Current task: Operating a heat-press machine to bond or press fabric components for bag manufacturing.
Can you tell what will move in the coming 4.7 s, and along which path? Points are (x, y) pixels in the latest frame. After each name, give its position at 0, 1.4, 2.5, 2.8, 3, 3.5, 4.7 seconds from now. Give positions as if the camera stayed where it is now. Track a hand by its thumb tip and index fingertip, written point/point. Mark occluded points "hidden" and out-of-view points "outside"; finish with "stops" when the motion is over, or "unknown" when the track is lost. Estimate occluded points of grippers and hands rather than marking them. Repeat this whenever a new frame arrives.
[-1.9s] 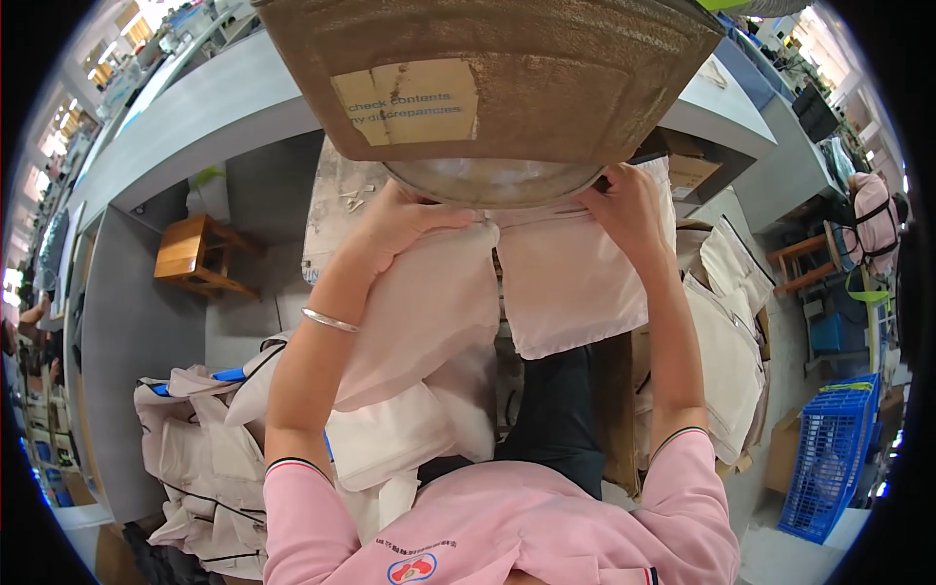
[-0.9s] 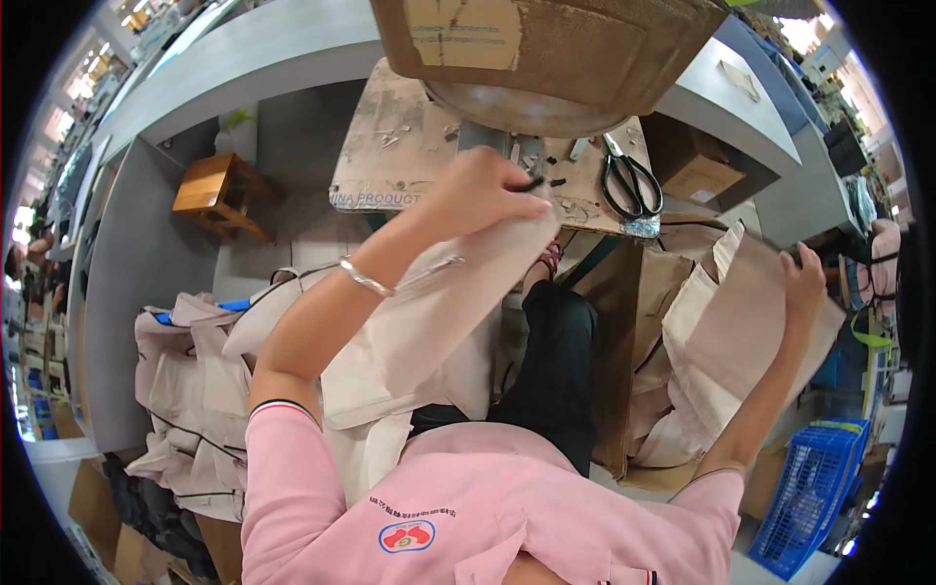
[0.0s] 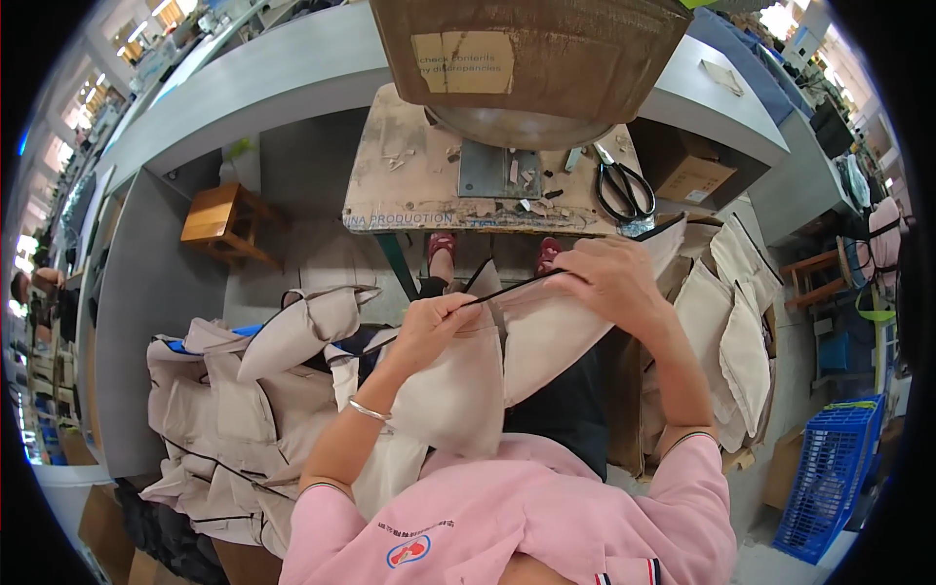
beige fabric panel with black trim: (560, 325) (601, 243) (714, 332) (714, 332) (714, 332) (714, 332) hidden
beige fabric panel with black trim: (450, 383) (497, 278) (537, 351) (681, 305) (634, 314) (589, 232) (679, 239)
beige fabric panel with black trim: hidden hidden (372, 377) (510, 428) (511, 372) (477, 306) (399, 295)
left hand: (479, 308)/(478, 302) (458, 145)/(466, 137) (525, 314)/(518, 287) (568, 342)/(570, 326) (549, 275)/(548, 262) (486, 178)/(491, 177) (363, 146)/(372, 142)
right hand: (555, 281)/(565, 266) (609, 170)/(616, 161) (551, 311)/(550, 306) (710, 277)/(713, 280) (673, 240)/(678, 242) (589, 163)/(594, 166) (726, 172)/(730, 173)

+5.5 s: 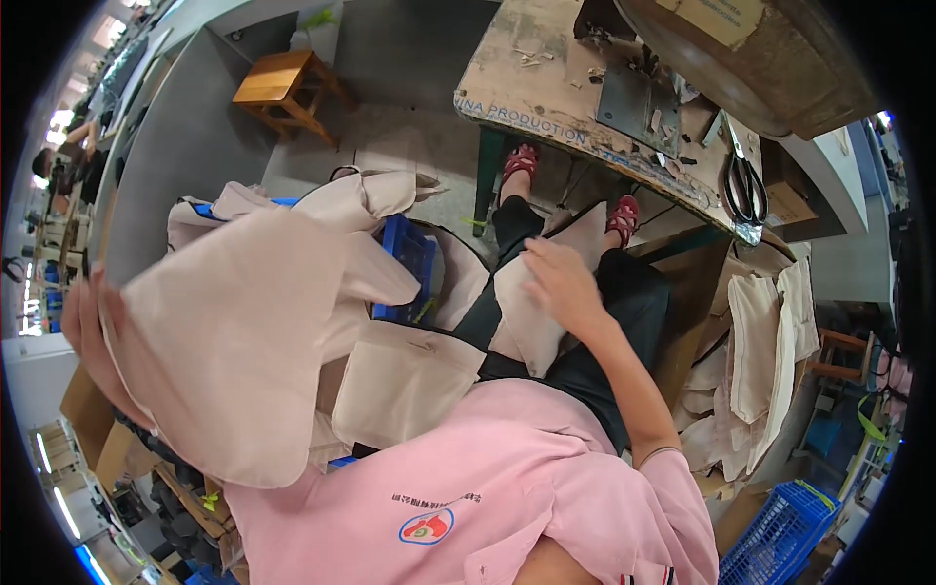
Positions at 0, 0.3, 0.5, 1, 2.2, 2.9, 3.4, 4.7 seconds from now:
beige fabric panel with black trim: (234, 344) (257, 417) (308, 430) (425, 391) (769, 247) (770, 204) (760, 201) (828, 403)
beige fabric panel with black trim: (373, 278) (360, 313) (370, 325) (361, 306) (556, 276) (594, 262) (574, 247) (633, 335)
beige fabric panel with black trim: (538, 304) (556, 287) (556, 317) (649, 346) hidden hidden hidden hidden
beige fabric panel with black trim: (461, 278) (461, 278) (487, 281) (551, 341) hidden hidden hidden hidden
left hand: (112, 289)/(101, 264) (172, 359)/(173, 345) (231, 354)/(234, 347) (480, 322)/(474, 319) (643, 152)/(639, 147) (646, 114)/(653, 109) (608, 105)/(611, 107) (656, 242)/(654, 237)
right hand: (527, 278)/(530, 258) (492, 287)/(498, 276) (542, 291)/(548, 284) (658, 355)/(669, 347) (698, 174)/(696, 161) (701, 139)/(699, 128) (717, 164)/(712, 148) (545, 390)/(546, 384)

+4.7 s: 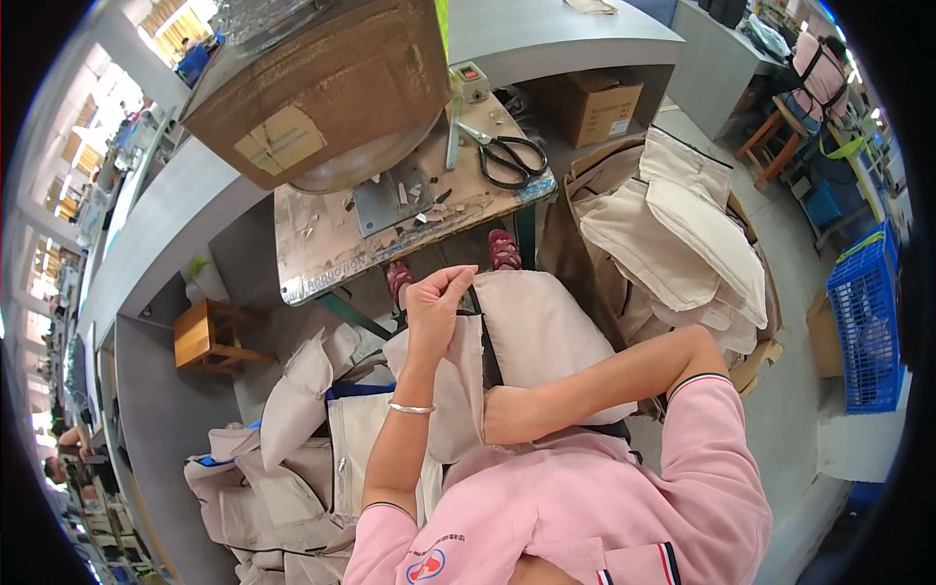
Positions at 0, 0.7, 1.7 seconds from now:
beige fabric panel with black trim: (544, 339) (728, 296) (623, 230)
beige fabric panel with black trim: (450, 388) (502, 397) (557, 366)
left hand: (470, 273)/(472, 269) (444, 298)/(466, 313) (446, 359)/(454, 339)
right hand: (506, 434)/(504, 429) (723, 232)/(720, 220) (643, 292)/(633, 283)

